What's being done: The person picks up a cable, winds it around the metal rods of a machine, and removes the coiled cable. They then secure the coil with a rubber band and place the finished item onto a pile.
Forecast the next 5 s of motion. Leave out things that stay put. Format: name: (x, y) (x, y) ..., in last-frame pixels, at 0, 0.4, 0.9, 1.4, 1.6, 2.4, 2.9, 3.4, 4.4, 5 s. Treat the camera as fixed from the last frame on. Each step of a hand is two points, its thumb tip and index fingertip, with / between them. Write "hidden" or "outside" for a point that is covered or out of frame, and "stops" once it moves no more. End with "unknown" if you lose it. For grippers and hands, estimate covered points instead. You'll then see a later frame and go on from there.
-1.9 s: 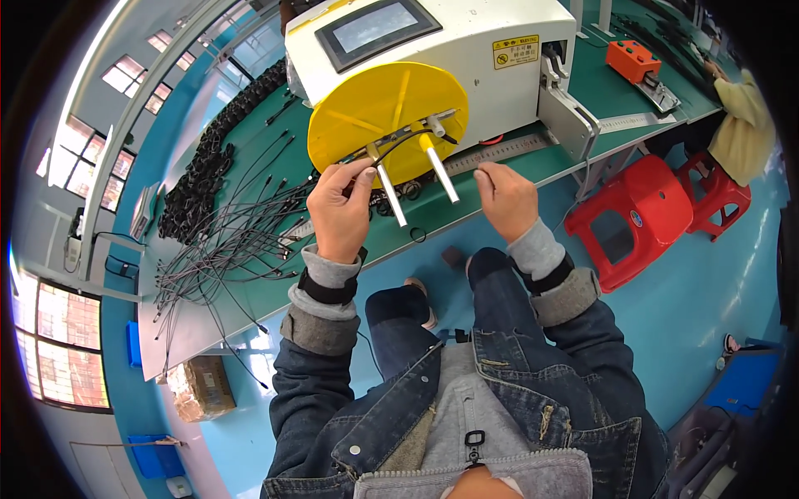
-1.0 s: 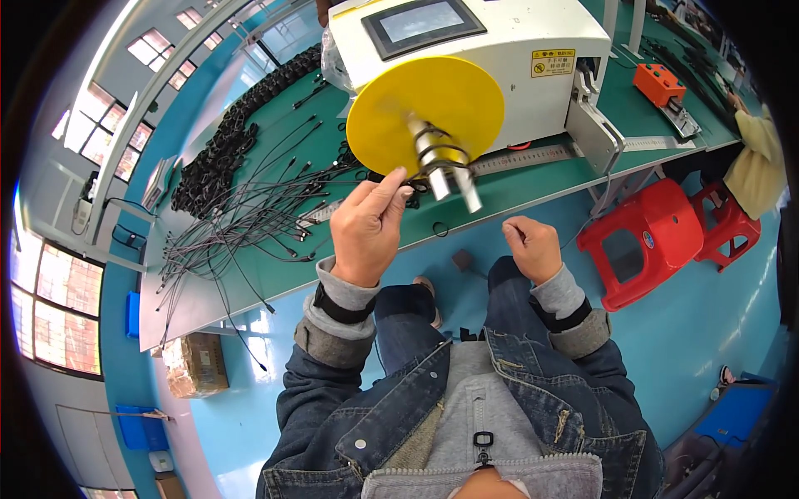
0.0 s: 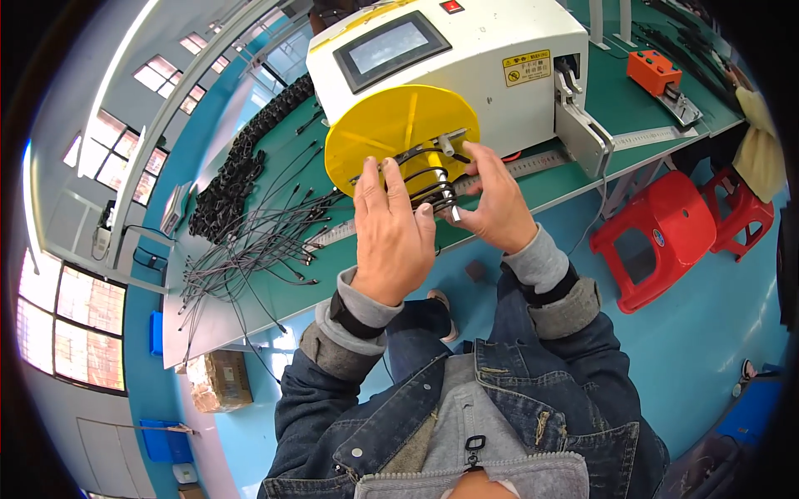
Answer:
black cable: (432, 190) (440, 191) (441, 196) (459, 260) (446, 275) (448, 286) (432, 298) (402, 287) (413, 278) (428, 280)
black rubber band: (432, 247) (432, 247) (432, 247) (432, 247) (432, 247) (432, 247) (432, 247) (434, 245) (440, 279) (443, 270)
left hand: (420, 205)/(396, 163) (429, 210)/(403, 174) (441, 213)/(423, 211) (458, 275)/(445, 268) (431, 263)/(436, 257) (461, 277)/(463, 300) (445, 315)/(444, 315) (406, 285)/(418, 285) (434, 287)/(429, 270) (445, 295)/(435, 273)
right hand: (443, 201)/(465, 145) (434, 218)/(445, 156) (441, 209)/(452, 180) (465, 255)/(463, 236) (457, 259)/(452, 244) (452, 277)/(454, 263) (442, 298)/(439, 286) (442, 249)/(440, 239) (448, 283)/(443, 288) (450, 286)/(438, 262)

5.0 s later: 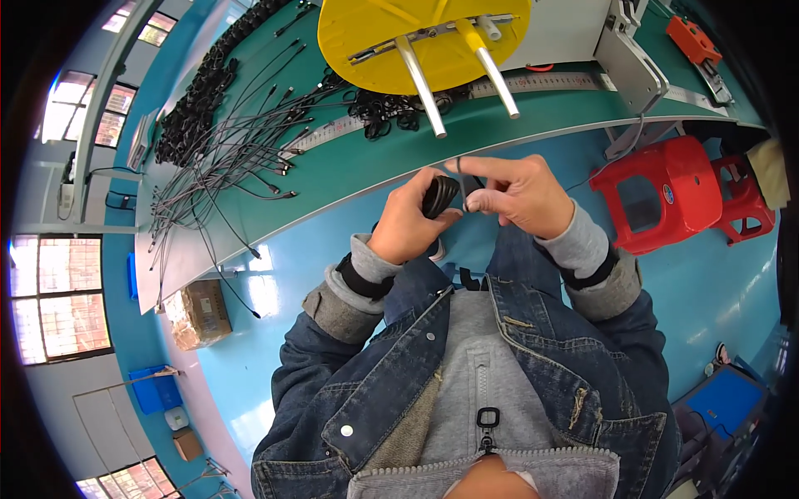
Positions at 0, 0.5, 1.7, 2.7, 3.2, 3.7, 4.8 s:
black cable: (438, 196) (466, 212) hidden hidden hidden hidden hidden
black cable: hidden hidden (216, 216) (295, 221) (428, 60) (427, 54) (448, 70)
left hand: (458, 215)/(446, 188) (465, 211)/(456, 162) (200, 188)/(192, 172) (426, 212)/(437, 186) (410, 74)/(410, 63) (400, 78)/(402, 65) (414, 120)/(408, 88)
right hand: (471, 205)/(456, 174) (471, 224)/(470, 193) (482, 222)/(483, 226) (543, 180)/(549, 156) (488, 67)/(494, 56) (540, 113)/(546, 111) (525, 176)/(526, 175)

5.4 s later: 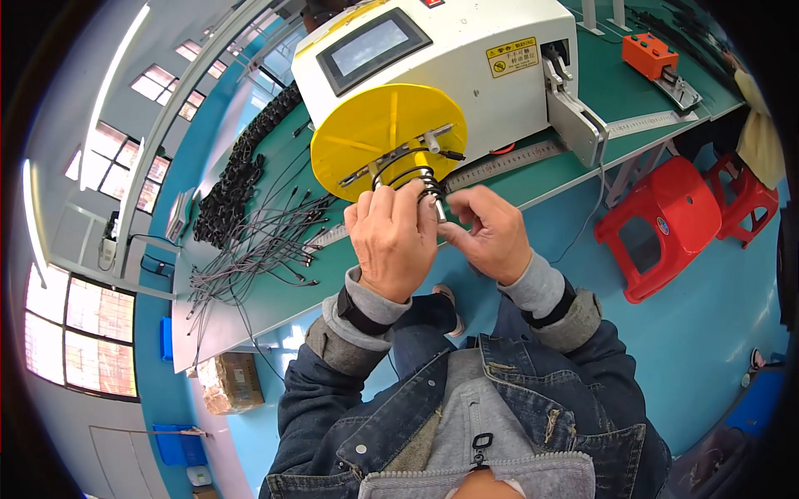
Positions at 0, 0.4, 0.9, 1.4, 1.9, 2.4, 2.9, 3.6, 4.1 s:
black cable: (418, 178) (418, 187) (425, 194) (442, 229) (429, 273) (433, 275) (431, 278) (417, 293) (394, 288)
black rubber band: hidden hidden hidden hidden hidden (421, 206) (421, 206) (421, 206) (403, 220)
left hand: (428, 206)/(417, 180) (406, 204)/(380, 162) (419, 206)/(407, 185) (437, 240)/(425, 235) (418, 268)/(433, 258) (422, 268)/(437, 270) (447, 288)/(451, 295) (439, 311)/(437, 309) (423, 301)/(420, 297)
right hand: (447, 223)/(454, 196) (424, 217)/(445, 142) (418, 220)/(444, 170) (435, 238)/(447, 217) (438, 257)/(438, 251) (439, 256)/(439, 250) (434, 273)/(436, 259) (430, 293)/(425, 276) (408, 213)/(411, 204)

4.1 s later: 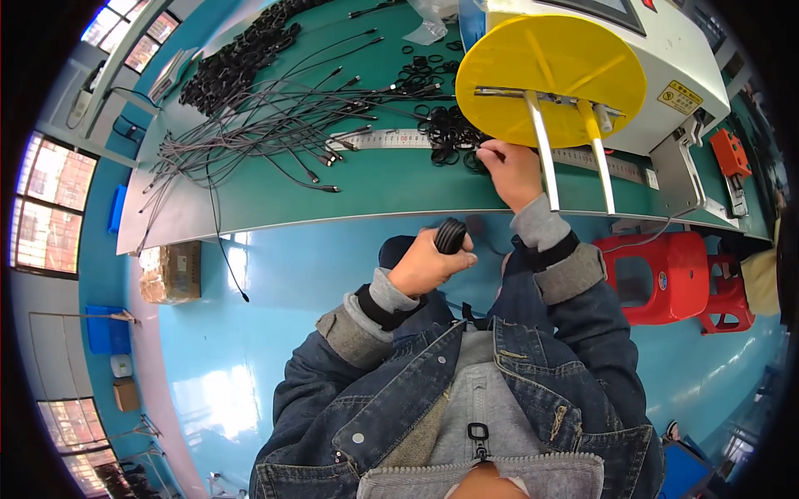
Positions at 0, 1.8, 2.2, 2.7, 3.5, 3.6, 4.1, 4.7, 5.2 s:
black cable: (449, 236) (480, 222) (507, 237) (478, 232) (240, 94) hidden hidden hidden hidden
black cable: hidden hidden hidden hidden hidden hidden (267, 147) (408, 246) (531, 170)
black rubber band: (476, 160) (529, 236) hidden hidden hidden hidden hidden hidden hidden
left hand: (474, 262)/(468, 256) (491, 241)/(485, 217) (494, 233)/(500, 211) (493, 245)/(497, 209) (237, 108)/(263, 105) (217, 107)/(227, 98) (274, 148)/(273, 141) (352, 226)/(359, 221) (523, 181)/(531, 157)
right hand: (479, 154)/(484, 146) (517, 250)/(512, 225) (503, 260)/(514, 228) (483, 255)/(488, 242) (512, 259)/(508, 261) (505, 255)/(502, 258) (503, 255)/(500, 256) (552, 264)/(564, 236) (610, 207)/(626, 192)

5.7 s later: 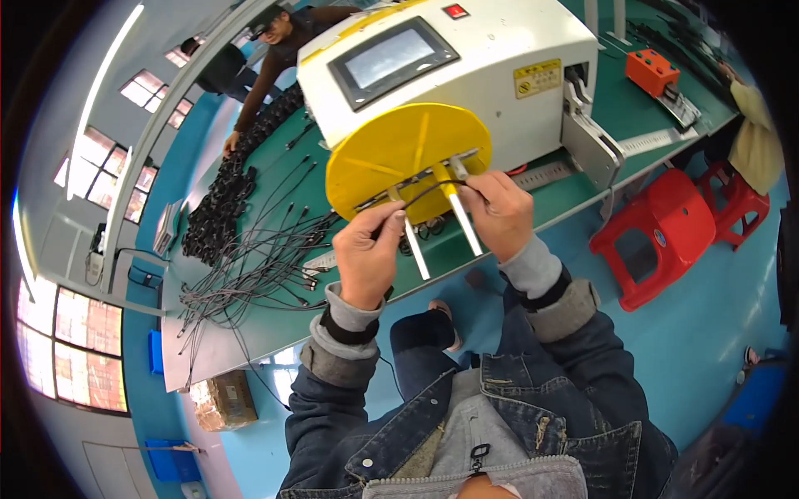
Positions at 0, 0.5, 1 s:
right hand: (467, 189)/(472, 183) (472, 187)/(479, 179) (524, 257)/(526, 257)

